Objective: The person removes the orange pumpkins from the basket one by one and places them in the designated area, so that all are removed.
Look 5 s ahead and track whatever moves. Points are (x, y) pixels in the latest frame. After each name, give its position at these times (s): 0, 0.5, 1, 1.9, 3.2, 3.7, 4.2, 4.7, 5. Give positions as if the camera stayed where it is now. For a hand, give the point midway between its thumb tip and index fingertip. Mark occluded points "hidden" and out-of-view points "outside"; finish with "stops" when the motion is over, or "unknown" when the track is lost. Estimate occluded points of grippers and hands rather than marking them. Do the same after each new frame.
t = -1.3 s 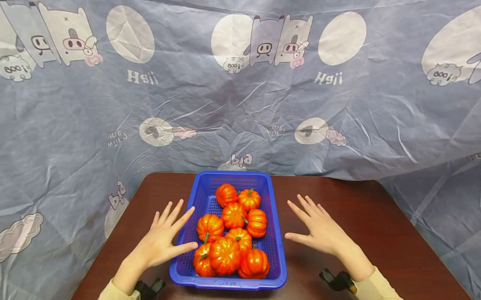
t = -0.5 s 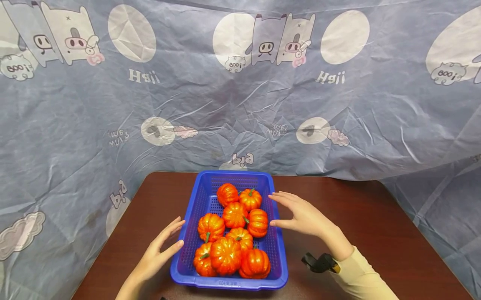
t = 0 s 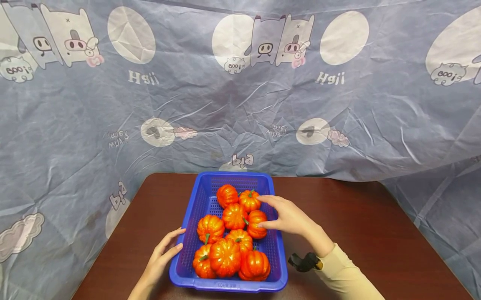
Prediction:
small orange pumpkin: (256, 224) (256, 224) (257, 224) (258, 224) (282, 196) (293, 194) (293, 201) stops
right hand: (263, 212) (256, 219) (257, 222) (258, 221) (298, 197) (308, 197) (306, 203) stops

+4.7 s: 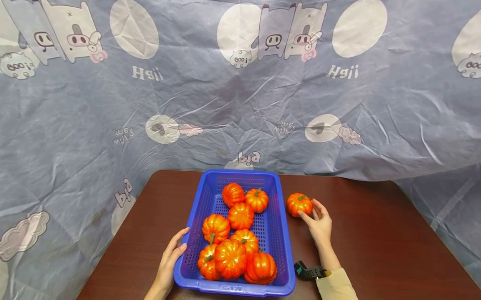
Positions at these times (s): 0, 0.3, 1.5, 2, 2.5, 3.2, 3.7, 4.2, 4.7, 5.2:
right hand: (312, 206) (312, 206) (315, 190) (300, 176) (290, 169) (265, 174) (261, 178) (258, 183) (258, 189) (260, 183)

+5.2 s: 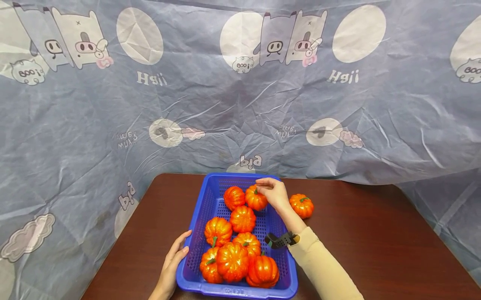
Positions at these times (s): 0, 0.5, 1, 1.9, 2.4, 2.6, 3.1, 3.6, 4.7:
small orange pumpkin: (256, 197) (261, 194) (283, 188) (322, 190) (328, 199) (328, 203) (327, 207) stops
right hand: (262, 186) (270, 179) (295, 173) (338, 178) (345, 188) (345, 191) (343, 195) (342, 195) (335, 178)

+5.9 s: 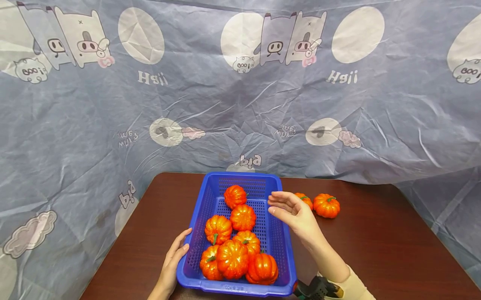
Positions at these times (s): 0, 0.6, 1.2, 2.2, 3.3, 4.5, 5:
small orange pumpkin: (233, 259) (233, 259) (233, 259) (232, 261) (231, 263) (246, 241) (277, 211)
right hand: (276, 203) (251, 227) (238, 239) (238, 252) (238, 253) (258, 233) (291, 211)

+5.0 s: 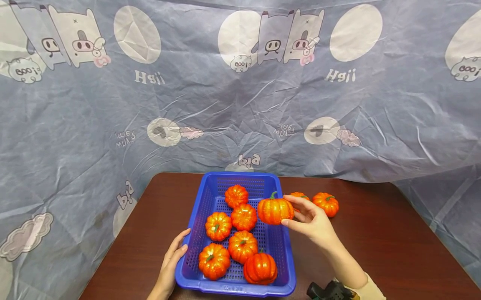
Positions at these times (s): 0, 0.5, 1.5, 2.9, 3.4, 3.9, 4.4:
small orange pumpkin: (276, 211) (317, 191) (357, 200) (350, 205) stops
right hand: (290, 210) (329, 194) (366, 201) (362, 207) (355, 191) (316, 179) (275, 202)

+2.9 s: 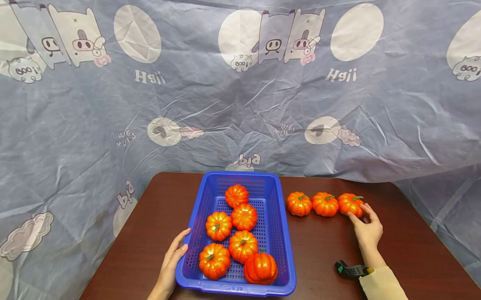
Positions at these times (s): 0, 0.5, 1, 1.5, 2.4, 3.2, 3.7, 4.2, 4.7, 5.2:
small orange pumpkin: (243, 246) (243, 246) (243, 246) (243, 246) (243, 246) (243, 247) (241, 243) (244, 228) (261, 216) (283, 210)
right hand: (362, 207) (355, 191) (317, 178) (275, 202) (244, 232) (247, 243) (246, 236) (250, 220) (270, 209) (294, 203)

